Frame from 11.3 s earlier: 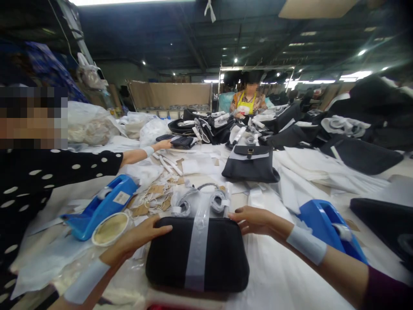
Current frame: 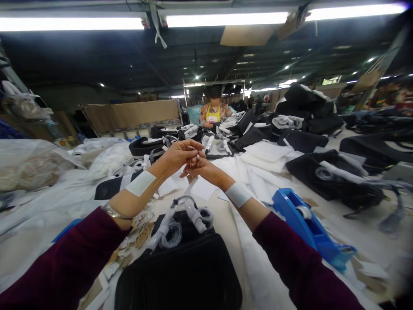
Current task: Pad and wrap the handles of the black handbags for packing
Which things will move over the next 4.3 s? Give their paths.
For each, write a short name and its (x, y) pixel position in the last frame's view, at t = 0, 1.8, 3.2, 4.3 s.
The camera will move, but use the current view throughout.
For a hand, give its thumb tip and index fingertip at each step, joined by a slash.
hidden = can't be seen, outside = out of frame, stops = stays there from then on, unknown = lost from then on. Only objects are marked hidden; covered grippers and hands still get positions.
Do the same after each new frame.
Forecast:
brown hang tag with string: (192, 169) (192, 202) (191, 193) (197, 200)
right hand: (188, 175)/(185, 169) (196, 202)/(195, 202) (192, 197)/(193, 196) (205, 187)/(204, 191)

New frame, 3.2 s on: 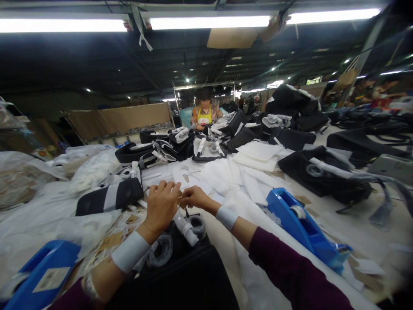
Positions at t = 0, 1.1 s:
brown hang tag with string: (181, 200) (188, 207)
left hand: (179, 196)/(182, 189) (192, 210)/(193, 213)
right hand: (183, 204)/(184, 203) (196, 193)/(195, 197)

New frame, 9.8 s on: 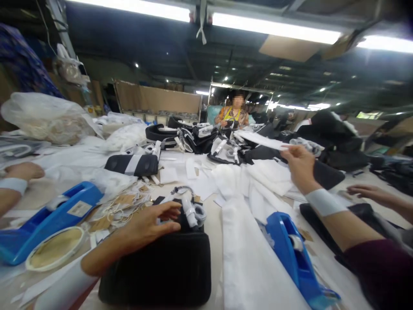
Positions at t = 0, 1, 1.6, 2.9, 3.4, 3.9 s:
white foam sheet: hidden (191, 254) (220, 210) (204, 216) (197, 207) (225, 211)
left hand: (180, 232)/(183, 215) (167, 252)/(173, 231) (210, 201)/(214, 192) unknown

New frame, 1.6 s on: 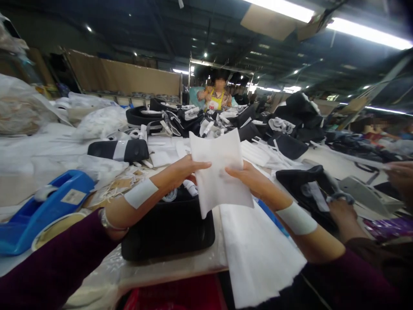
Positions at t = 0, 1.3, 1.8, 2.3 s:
white foam sheet: (221, 172) (204, 184) (199, 175) (223, 175)
right hand: (226, 170)/(220, 162) (228, 176)/(239, 158) (207, 203)/(199, 176) (218, 170)/(217, 166)

